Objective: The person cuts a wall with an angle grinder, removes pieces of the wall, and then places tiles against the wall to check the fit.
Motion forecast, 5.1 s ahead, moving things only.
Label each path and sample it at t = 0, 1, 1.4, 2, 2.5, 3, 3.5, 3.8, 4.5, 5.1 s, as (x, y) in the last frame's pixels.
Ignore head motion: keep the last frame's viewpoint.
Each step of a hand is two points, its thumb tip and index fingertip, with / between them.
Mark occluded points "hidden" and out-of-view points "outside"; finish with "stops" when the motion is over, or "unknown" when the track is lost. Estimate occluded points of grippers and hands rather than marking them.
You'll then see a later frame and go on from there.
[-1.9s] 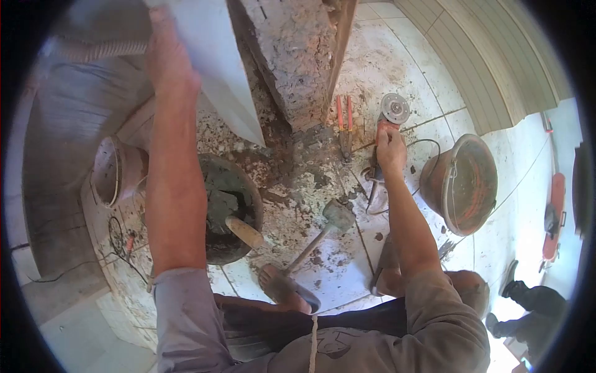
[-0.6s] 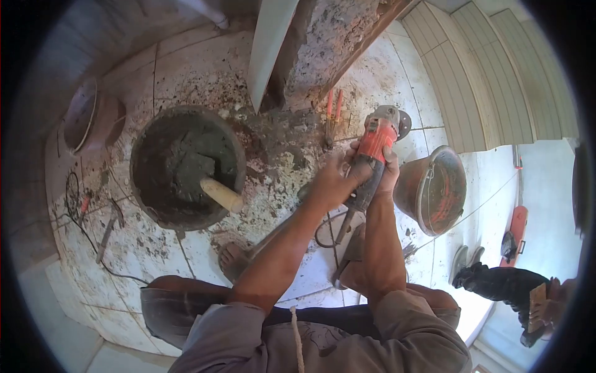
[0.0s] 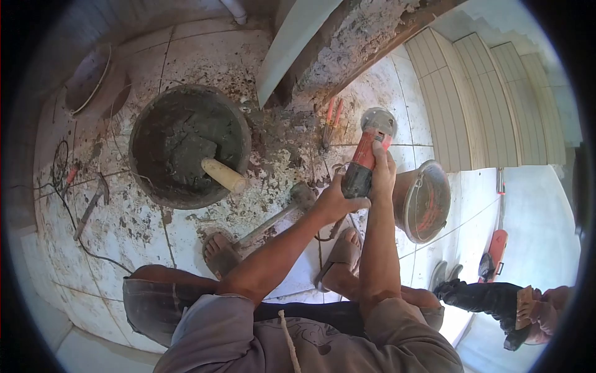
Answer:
red and black angle grinder: (367, 152) (361, 154) (353, 168) (332, 146) (331, 142) stops
left hand: (365, 200)/(350, 178) (369, 200)/(343, 183) (359, 210)/(347, 192) (336, 150)/(334, 150) (332, 146)/(337, 144) (331, 143)/(338, 141) stops
right hand: (377, 145)/(368, 144) (377, 150)/(362, 150) (351, 166)/(346, 159) (318, 158)/(332, 146) (318, 153)/(334, 142) (323, 146)/(336, 138) (327, 145)/(338, 137) stops

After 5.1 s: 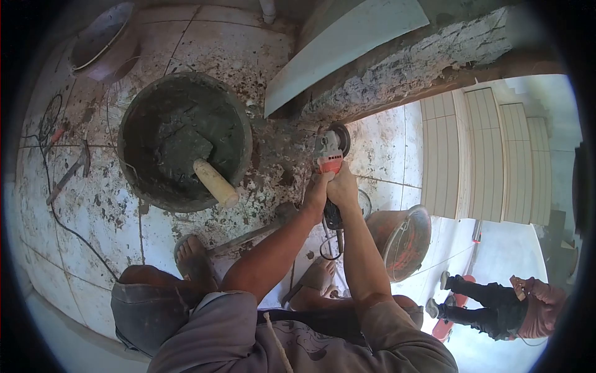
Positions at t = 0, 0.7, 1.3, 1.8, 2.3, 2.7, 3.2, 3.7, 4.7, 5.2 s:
red and black angle grinder: (332, 168) (332, 168) (332, 167) (333, 167) (333, 167) (334, 167) (333, 170) (328, 184) (330, 191) (349, 181)
left hand: (330, 175)/(335, 168) (331, 175)/(336, 169) (331, 175)/(337, 169) (333, 175)/(338, 171) (333, 175)/(339, 172) (334, 175)/(340, 171) (331, 177)/(338, 175) (323, 188)/(324, 184) (336, 233)/(314, 212) (358, 227)/(334, 209)
right hand: (326, 171)/(338, 166) (326, 172)/(339, 166) (329, 173)/(340, 166) (329, 173)/(340, 166) (327, 173)/(341, 167) (327, 173)/(341, 167) (328, 175)/(341, 168) (315, 188)/(327, 180) (323, 198)/(344, 193) (342, 190)/(343, 181)

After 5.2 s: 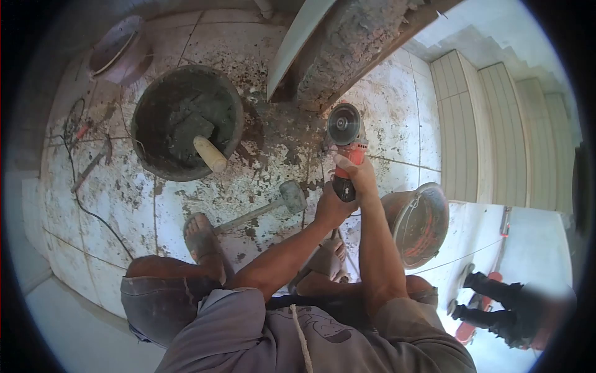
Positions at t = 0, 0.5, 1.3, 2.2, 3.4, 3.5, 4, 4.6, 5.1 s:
red and black angle grinder: (348, 154) (360, 142) (366, 139) (365, 137) (361, 138) (360, 139) (362, 137) (352, 140) (348, 140)
left hand: (361, 202)/(336, 185) (373, 192)/(351, 173) (376, 184)/(358, 170) (376, 186)/(359, 168) (368, 181)/(356, 170) (367, 182)/(355, 171) (369, 180)/(355, 169) (364, 179)/(351, 166) (363, 183)/(353, 169)
right hand: (339, 161)/(342, 154) (348, 150)/(363, 144) (352, 143)/(370, 139) (350, 141)/(372, 140) (348, 143)/(369, 141) (346, 145)/(367, 143) (348, 142)/(368, 139) (339, 144)/(360, 142) (337, 147)/(358, 145)

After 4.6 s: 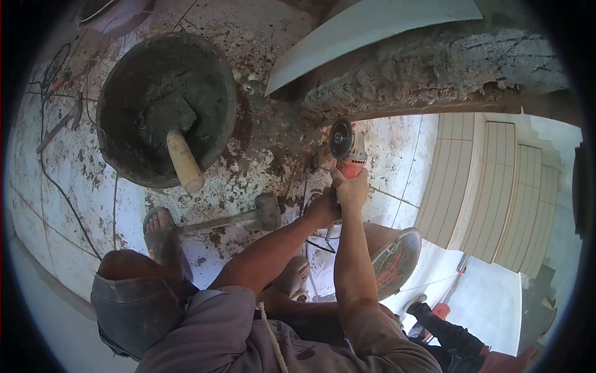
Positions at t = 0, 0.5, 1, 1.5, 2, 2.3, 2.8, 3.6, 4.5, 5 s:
red and black angle grinder: (348, 167) (343, 165) (342, 164) (341, 163) (339, 163) (327, 176) (322, 184) (341, 170) (344, 166) (347, 166)
left hand: (348, 211)/(337, 191) (346, 214)/(338, 195) (344, 211)/(334, 195) (344, 214)/(338, 198) (343, 214)/(335, 195) (330, 226)/(324, 200) (320, 235)/(309, 213) (344, 221)/(325, 197) (348, 217)/(337, 202) (352, 217)/(345, 203)
right hand: (334, 171)/(355, 171) (331, 171)/(352, 173) (327, 168)/(349, 172) (328, 169)/(350, 173) (326, 169)/(348, 172) (316, 185)/(337, 183) (311, 197)/(332, 192) (330, 184)/(350, 178) (335, 178)/(353, 173) (337, 177)/(355, 172)

